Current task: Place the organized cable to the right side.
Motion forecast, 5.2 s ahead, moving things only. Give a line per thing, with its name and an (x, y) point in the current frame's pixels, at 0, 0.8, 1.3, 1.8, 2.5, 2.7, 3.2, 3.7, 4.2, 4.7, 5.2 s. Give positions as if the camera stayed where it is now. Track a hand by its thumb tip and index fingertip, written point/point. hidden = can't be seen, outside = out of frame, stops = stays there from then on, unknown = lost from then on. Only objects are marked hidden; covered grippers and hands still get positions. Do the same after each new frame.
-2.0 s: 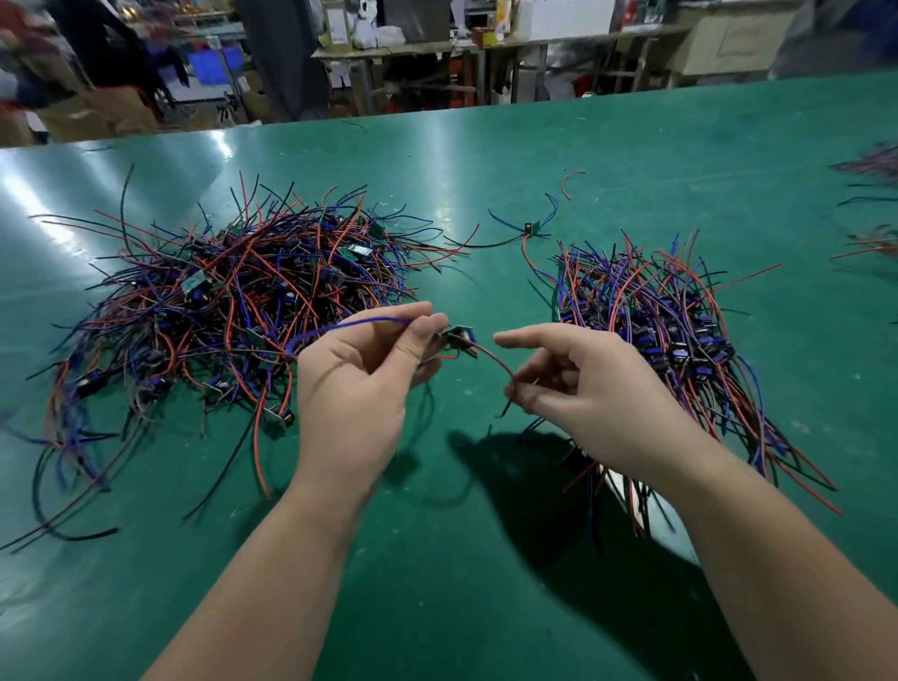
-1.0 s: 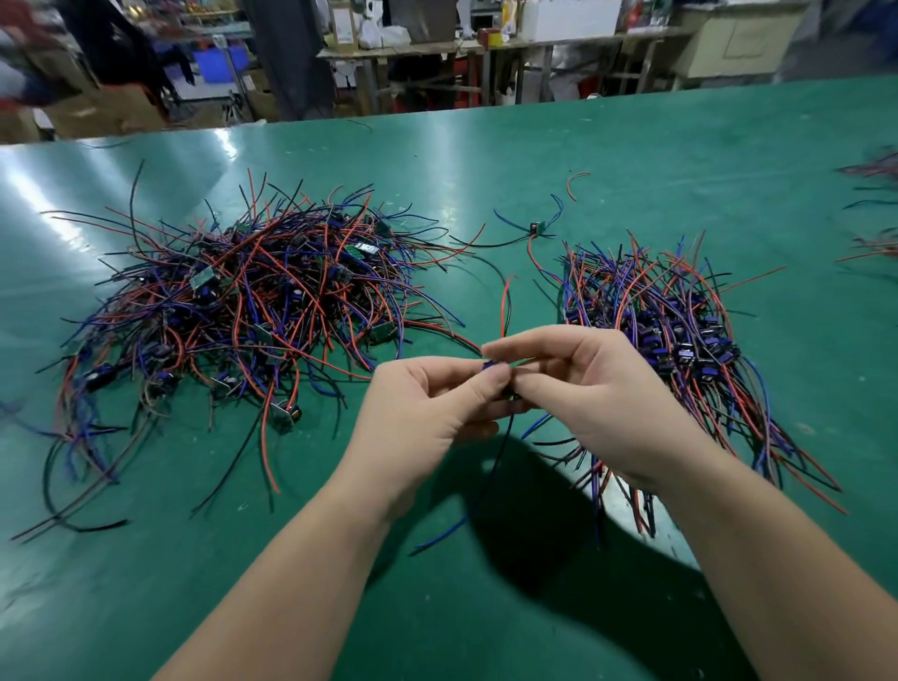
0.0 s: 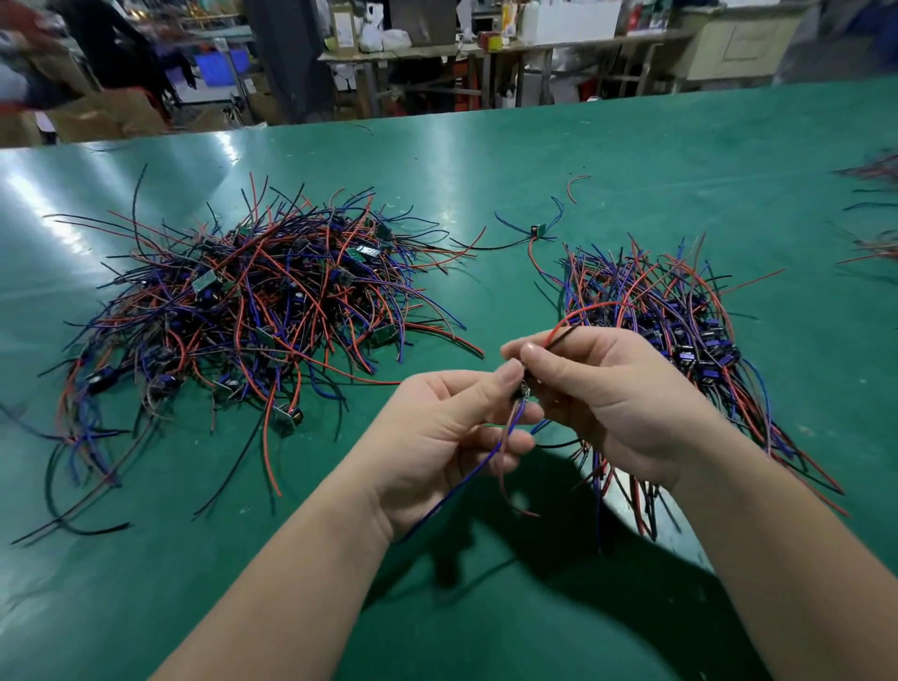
small circuit board with red, black and blue wires: (523, 382) (548, 462) (530, 424) (501, 356) (571, 369) (543, 396) (544, 396) (557, 413) (568, 447) (555, 417) (575, 472)
left hand: (524, 375)/(541, 406) (568, 490)/(554, 492) (549, 479)/(551, 447) (518, 375)/(506, 357) (517, 384)/(560, 370) (562, 427)/(540, 409) (555, 417)/(542, 414) (565, 437)/(546, 431) (580, 467)/(558, 454) (565, 440)/(545, 434) (581, 501)/(556, 483)
right hand: (522, 360)/(500, 363) (612, 293)/(611, 285) (622, 279)/(581, 310) (497, 435)/(485, 376) (575, 330)/(543, 306) (536, 379)/(533, 345) (530, 371)/(524, 355) (542, 376)/(525, 362) (566, 336)/(559, 332) (555, 372)/(547, 357) (586, 339)/(576, 320)

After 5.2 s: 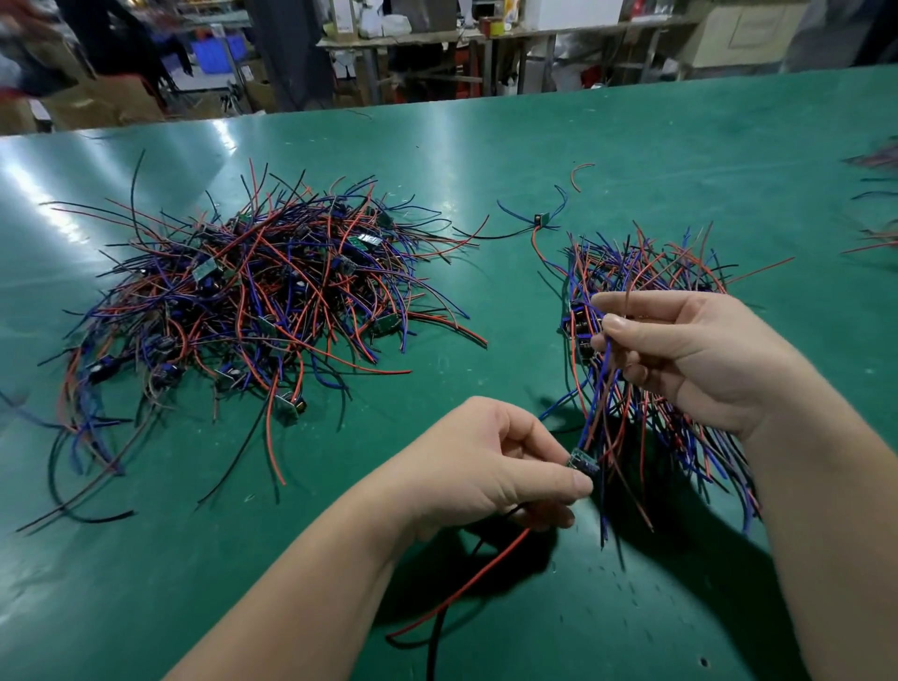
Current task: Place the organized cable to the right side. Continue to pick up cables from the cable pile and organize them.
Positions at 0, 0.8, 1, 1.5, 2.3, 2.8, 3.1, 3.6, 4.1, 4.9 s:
small circuit board with red, black and blue wires: (584, 462) (504, 376) (496, 351) (538, 360) (653, 339) (624, 342) hidden hidden hidden hidden
small circuit board with red, black and blue wires: hidden hidden hidden hidden hidden hidden hidden hidden (527, 351) (479, 328)
left hand: (590, 491)/(565, 473) (521, 391)/(504, 391) (503, 359)/(496, 364) (530, 381)/(537, 373) (412, 341)/(417, 347) (421, 377)/(378, 340) (421, 373)/(400, 322) (398, 344)/(381, 334) (546, 405)/(555, 402) (468, 328)/(519, 338)
right hand: (595, 328)/(585, 309) (670, 263)/(679, 244) (512, 369)/(498, 331) (514, 383)/(514, 325) (668, 344)/(646, 323) (610, 337)/(614, 327) (598, 333)/(585, 331) (594, 328)/(576, 315) (535, 328)/(491, 337) (535, 327)/(498, 372)

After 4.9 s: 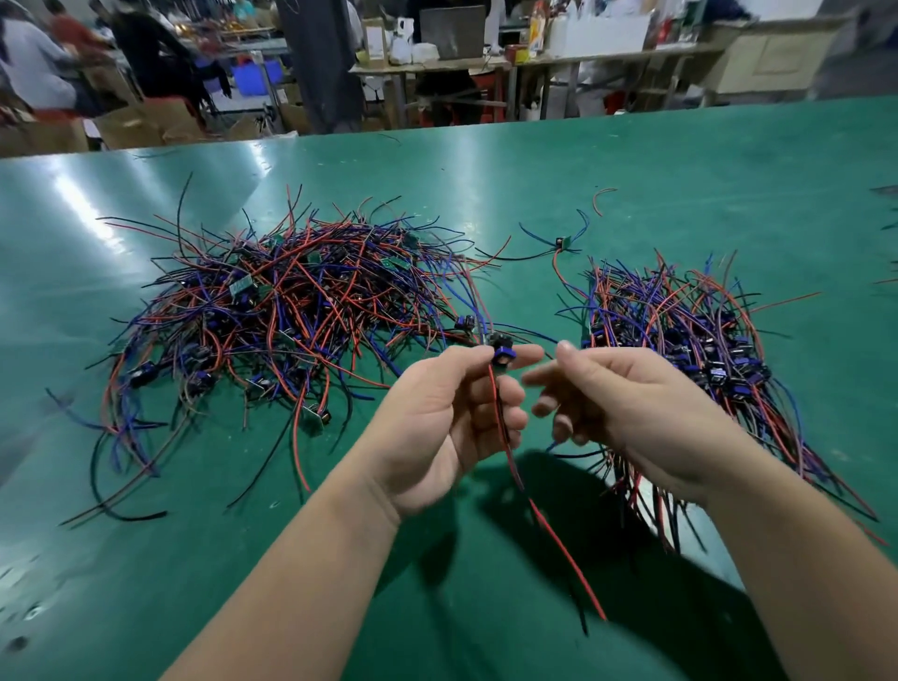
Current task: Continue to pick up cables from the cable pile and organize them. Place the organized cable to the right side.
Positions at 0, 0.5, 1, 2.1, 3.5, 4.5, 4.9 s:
small circuit board with red, black and blue wires: (501, 350) (560, 419) (569, 497) (567, 379) (550, 407) hidden hidden
small circuit board with red, black and blue wires: hidden (478, 366) (478, 366) (478, 366) (478, 366) (528, 389) (550, 400)
left hand: (490, 349)/(539, 361) (562, 401)/(563, 427) (598, 485)/(609, 468) (561, 392)/(535, 372) (535, 408)/(550, 421) (480, 327)/(478, 304) (555, 420)/(535, 315)
right hand: (556, 351)/(518, 393) (562, 385)/(547, 391) (627, 303)/(627, 327) (566, 359)/(553, 368) (527, 425)/(533, 400) (575, 370)/(560, 370) (547, 374)/(531, 381)

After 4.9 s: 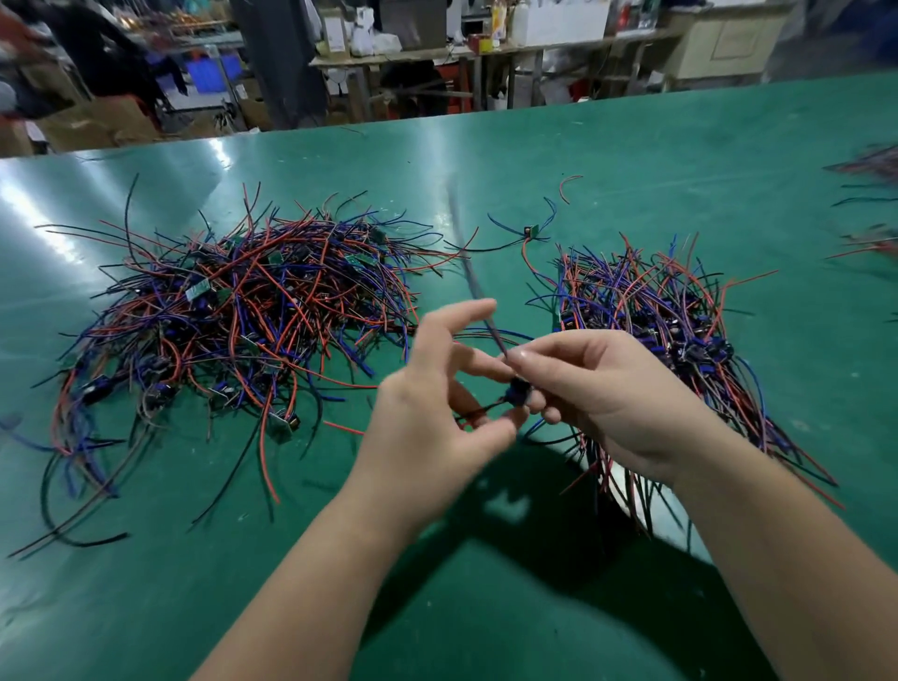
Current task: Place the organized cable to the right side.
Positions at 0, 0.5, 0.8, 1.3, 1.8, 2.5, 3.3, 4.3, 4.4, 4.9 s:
small circuit board with red, black and blue wires: (518, 390) (532, 390) (538, 409) (573, 474) (419, 338) (529, 384) (545, 480) hidden hidden hidden
left hand: (524, 411)/(497, 305) (526, 379)/(535, 382) (550, 415)/(544, 420) (581, 476)/(606, 453) (443, 335)/(423, 333) (518, 374)/(514, 366) (568, 478)/(550, 467) (465, 372)/(474, 359) (480, 387)/(488, 365) (467, 398)/(483, 390)
right hand: (512, 365)/(498, 373) (522, 362)/(525, 365) (532, 358)/(530, 358) (638, 266)/(637, 277) (534, 415)/(513, 387) (543, 348)/(528, 347) (694, 265)/(707, 248) (610, 315)/(605, 278) (571, 338)/(561, 314) (528, 389)/(514, 395)

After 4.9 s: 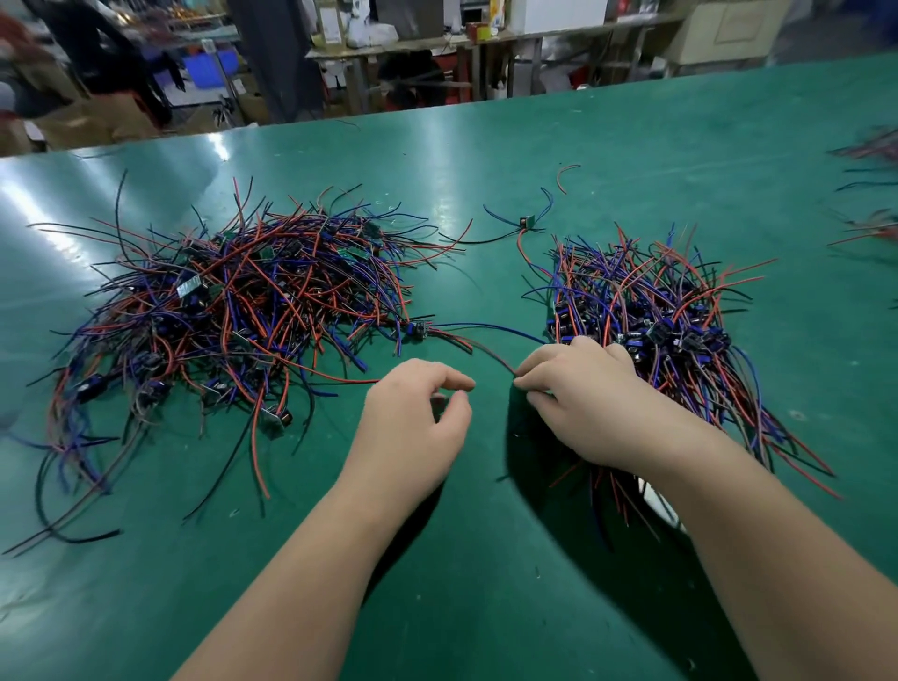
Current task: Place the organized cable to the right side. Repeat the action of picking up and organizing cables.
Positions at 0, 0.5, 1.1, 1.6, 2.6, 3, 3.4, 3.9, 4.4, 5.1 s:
small circuit board with red, black and blue wires: (413, 330) (404, 353) (402, 369) (424, 341) (507, 373) (515, 410) (528, 460) (449, 319) (512, 324) (520, 409)
left hand: (459, 393)/(475, 384) (429, 384)/(400, 370) (429, 374)/(422, 400) (441, 361)/(439, 370) (506, 363)/(512, 375) (528, 422)/(523, 433) (535, 462)/(553, 443) (440, 334)/(451, 313) (502, 365)/(497, 325) (529, 405)/(529, 412)
right hand: (522, 382)/(508, 388) (469, 418)/(451, 416) (501, 451)/(482, 446) (479, 447)/(479, 442) (506, 357)/(509, 360) (558, 316)/(560, 316) (657, 250)/(669, 255) (531, 357)/(533, 322) (537, 305)/(517, 306) (516, 346)/(525, 358)

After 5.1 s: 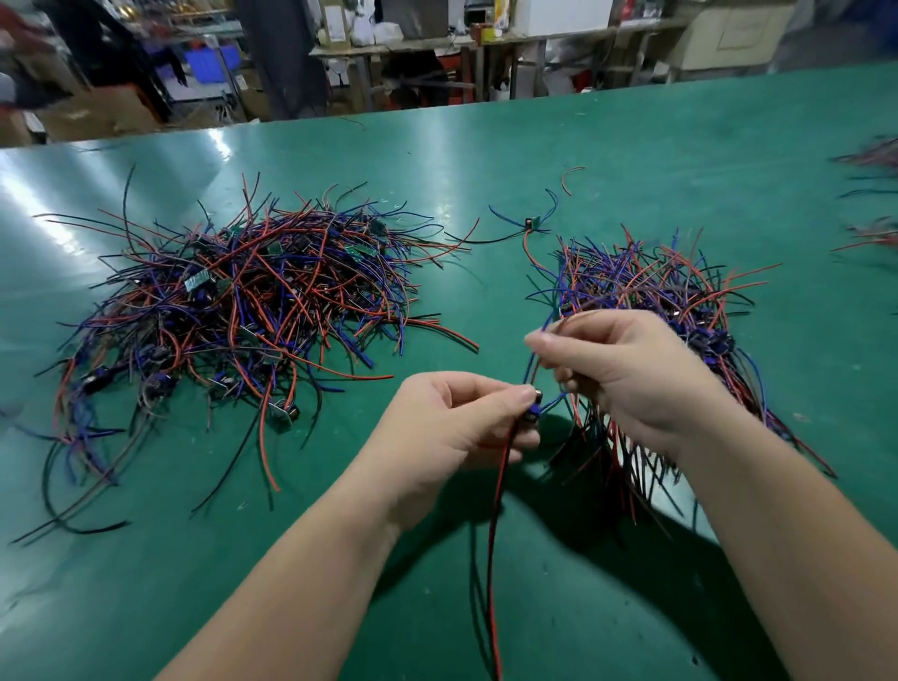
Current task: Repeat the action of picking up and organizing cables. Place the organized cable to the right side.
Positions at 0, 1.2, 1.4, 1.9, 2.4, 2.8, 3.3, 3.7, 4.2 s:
small circuit board with red, black and blue wires: (529, 407) (503, 365) (542, 317) (584, 358) hidden hidden hidden hidden hidden
small circuit board with red, black and blue wires: hidden hidden hidden hidden hidden (370, 333) (488, 350) (453, 351) (386, 306)
left hand: (540, 402)/(539, 410) (502, 364)/(518, 374) (509, 373)/(525, 362) (559, 453)/(557, 476) (351, 391)/(368, 363) (431, 363)/(457, 351) (444, 329)/(492, 396) (446, 335)/(468, 350) (381, 292)/(411, 297)
right hand: (526, 344)/(535, 356) (487, 384)/(484, 352) (521, 327)/(526, 294) (569, 364)/(574, 343) (556, 337)/(564, 336) (550, 312)/(537, 328) (518, 337)/(498, 345) (517, 537)/(457, 562) (535, 296)/(483, 348)

